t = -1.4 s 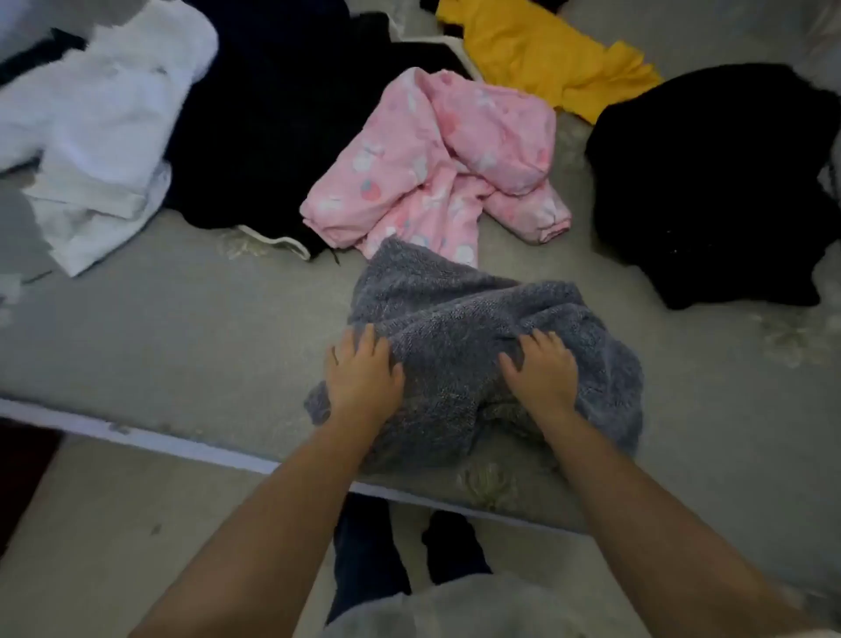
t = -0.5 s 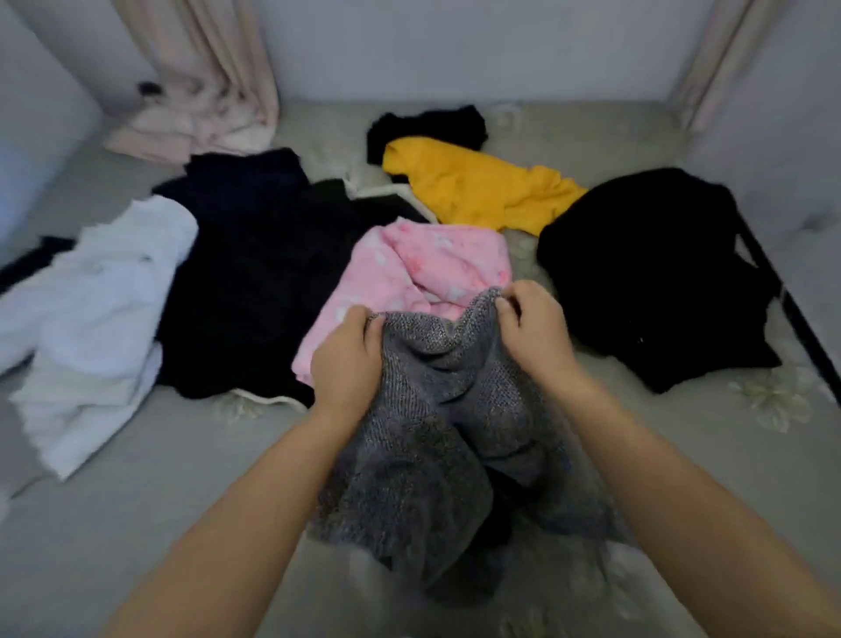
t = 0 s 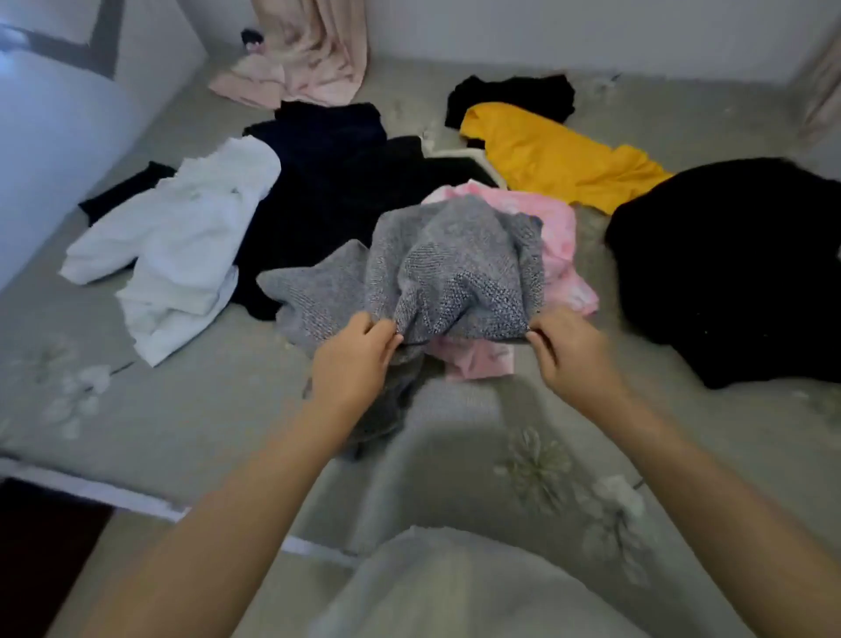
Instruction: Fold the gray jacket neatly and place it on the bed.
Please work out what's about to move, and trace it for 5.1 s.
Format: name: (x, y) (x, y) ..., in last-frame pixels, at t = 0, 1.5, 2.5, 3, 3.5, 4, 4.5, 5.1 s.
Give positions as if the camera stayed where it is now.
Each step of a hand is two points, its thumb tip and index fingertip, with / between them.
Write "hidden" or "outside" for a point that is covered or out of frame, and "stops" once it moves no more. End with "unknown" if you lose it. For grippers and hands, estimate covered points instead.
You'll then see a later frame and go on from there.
gray hooded jacket: (427, 283) (417, 416) (383, 465) (369, 474) (389, 469) (362, 494) (355, 502) (256, 355)
left hand: (398, 332)/(378, 342) (407, 477)/(411, 466) (247, 543)/(256, 520) (276, 502)/(272, 483) (321, 415)/(291, 415) (237, 508)/(230, 521) (242, 525)/(240, 545) (104, 162)/(77, 179)
right hand: (535, 335)/(537, 340) (478, 430)/(478, 390) (415, 471)/(410, 451) (413, 502)/(417, 504) (413, 421)/(412, 424) (318, 479)/(334, 455) (344, 460)/(353, 458) (335, 108)/(348, 119)

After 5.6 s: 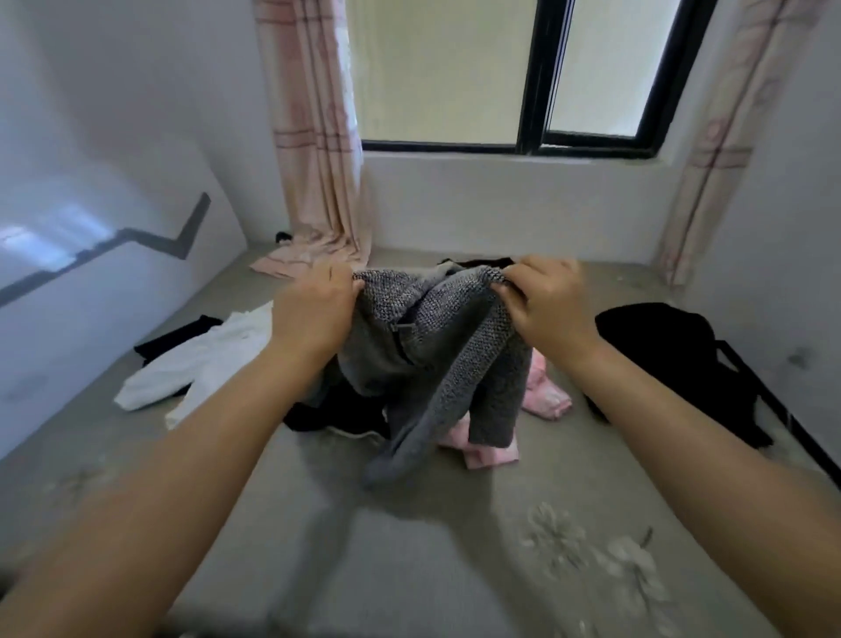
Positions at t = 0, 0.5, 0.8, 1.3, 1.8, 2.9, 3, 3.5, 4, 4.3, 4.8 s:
gray hooded jacket: (434, 349) outside outside (359, 407) (367, 462) (367, 423) (366, 424) (341, 412) (325, 409) (308, 405) (299, 400)
left hand: (354, 281)/(330, 283) (301, 459)/(266, 479) (262, 433)/(234, 439) (327, 327)/(317, 334) (340, 409)/(328, 413) (299, 411)/(284, 411) (297, 437)/(286, 440) (204, 417)/(193, 421) (170, 484)/(186, 498) (137, 496)/(123, 502) (131, 459)/(133, 473)
right hand: (502, 285)/(508, 288) (641, 461)/(637, 459) (553, 424)/(569, 428) (448, 345)/(454, 348) (395, 403)/(412, 405) (347, 393)/(352, 381) (333, 414)/(337, 399) (310, 455)/(316, 437) (283, 429)/(293, 418) (285, 453)/(292, 431) (262, 453)/(264, 440)

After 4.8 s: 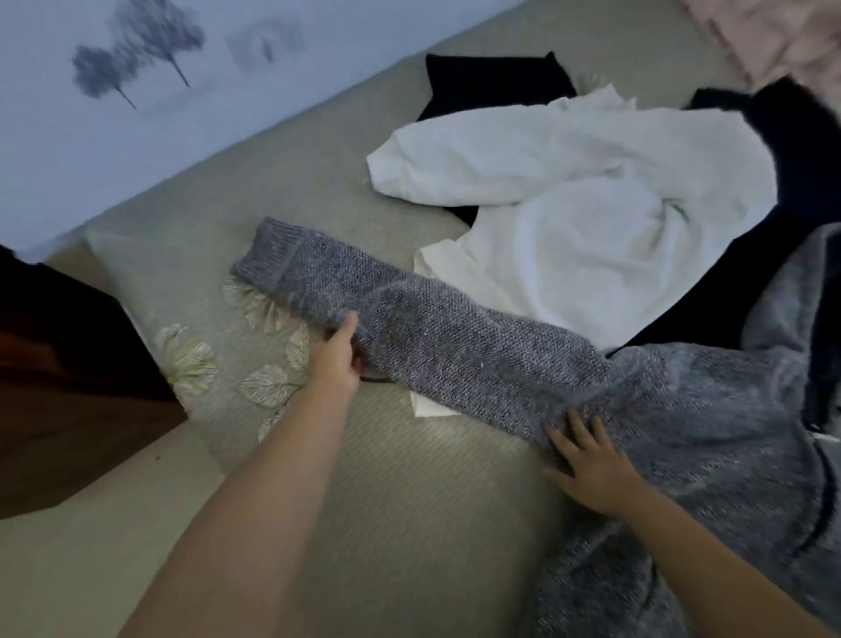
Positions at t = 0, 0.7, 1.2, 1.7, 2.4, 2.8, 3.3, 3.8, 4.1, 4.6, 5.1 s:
gray hooded jacket: (696, 474) outside (826, 624) outside (801, 564) (790, 582) (793, 610) outside outside outside (813, 584)
left hand: (361, 310)/(354, 317) (775, 624)/(790, 544) (670, 419)/(657, 411) (785, 452)/(780, 455) (643, 318)/(641, 304) (624, 501)/(625, 430) (741, 589)/(770, 524) outside outside (663, 427)/(641, 380) (763, 452)/(753, 387)
right hand: (538, 461)/(543, 416) outside outside outside outside outside outside outside outside outside/(824, 534) outside

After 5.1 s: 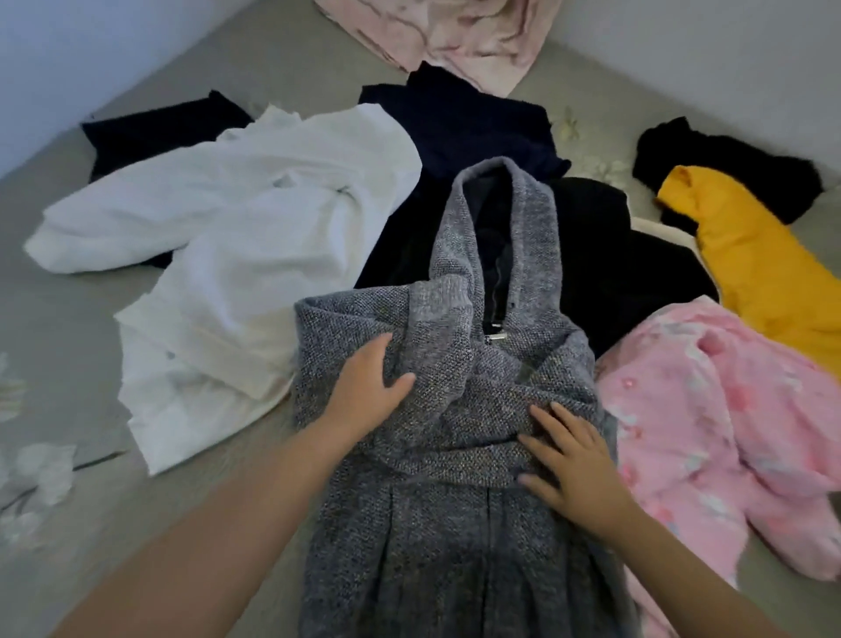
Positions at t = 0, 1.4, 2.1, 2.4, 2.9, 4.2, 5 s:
gray hooded jacket: (467, 454) (488, 425) (483, 450) (481, 425) (456, 407) (495, 461) (508, 517)
left hand: (408, 371)/(393, 322) (345, 336)/(342, 332) (399, 398)/(378, 365) (375, 318)/(344, 301) (350, 315)/(332, 298) (477, 420)/(469, 427) (492, 456)/(507, 469)
right hand: (507, 463)/(529, 452) (607, 355)/(624, 355) (601, 501)/(577, 444) (537, 355)/(524, 354) (450, 228)/(422, 207) (624, 372)/(624, 364) (544, 563)/(549, 571)

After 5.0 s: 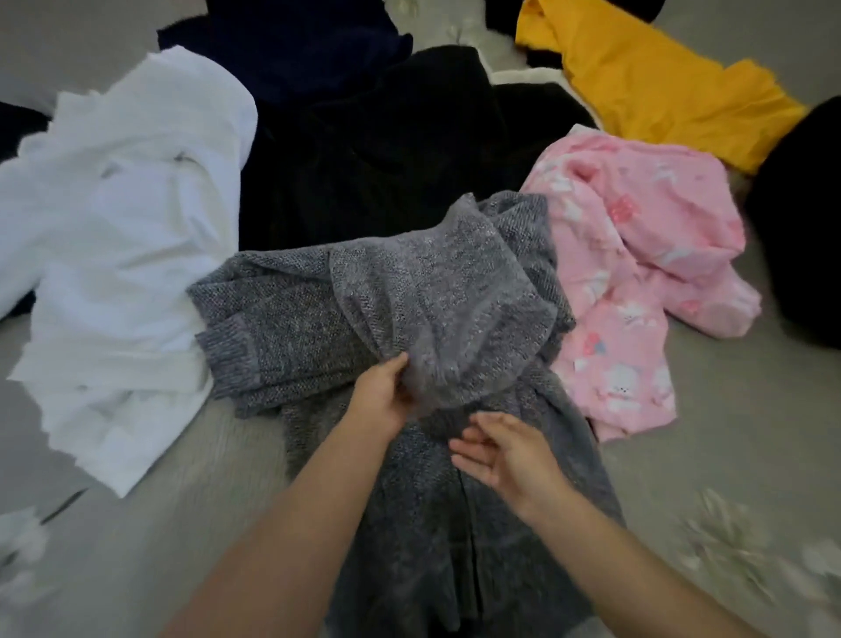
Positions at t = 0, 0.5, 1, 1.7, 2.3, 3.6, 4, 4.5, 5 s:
gray hooded jacket: (434, 395) (431, 399) (418, 375) (431, 393) (426, 403) (445, 505) (438, 496) (442, 493) (463, 505)
left hand: (408, 351)/(422, 356) (413, 385)/(412, 401) (362, 352)/(352, 325) (332, 302)/(342, 293) (380, 363)/(314, 339) outside outside outside outside
right hand: (474, 418)/(474, 422) (474, 312)/(497, 339) (508, 304)/(514, 290) (519, 317)/(529, 293) (468, 355)/(483, 308) outside outside/(549, 606) (646, 590)/(633, 575) (665, 609)/(630, 564)

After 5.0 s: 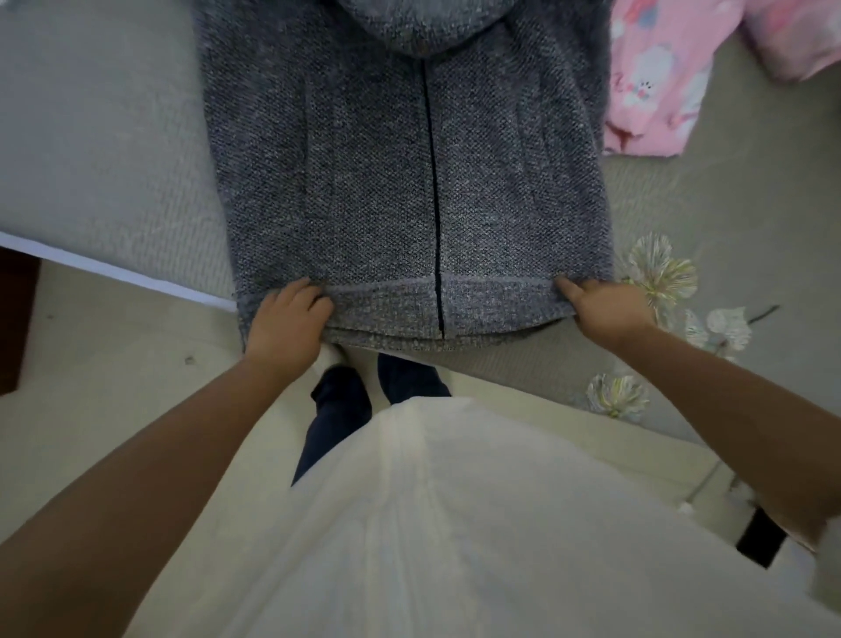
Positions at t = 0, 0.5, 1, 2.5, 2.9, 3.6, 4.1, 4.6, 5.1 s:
gray hooded jacket: (414, 138) (353, 200) (285, 301) (364, 164) (358, 163) (340, 175) (353, 170) (356, 165) (355, 121)
left hand: (301, 326)/(312, 322) (213, 385)/(214, 383) (54, 265)/(64, 263) (339, 178)/(332, 112) (343, 182)/(342, 117) (173, 135)/(118, 110) (265, 275)/(295, 209) (267, 271)/(293, 195) (235, 158)/(263, 121)
right hand: (572, 303)/(558, 268) (537, 407)/(525, 399) (571, 341)/(565, 324) (501, 252)/(549, 257) (489, 243)/(516, 255) (488, 194)/(524, 213) (355, 307)/(362, 232) (383, 258)/(376, 204) (397, 240)/(420, 171)

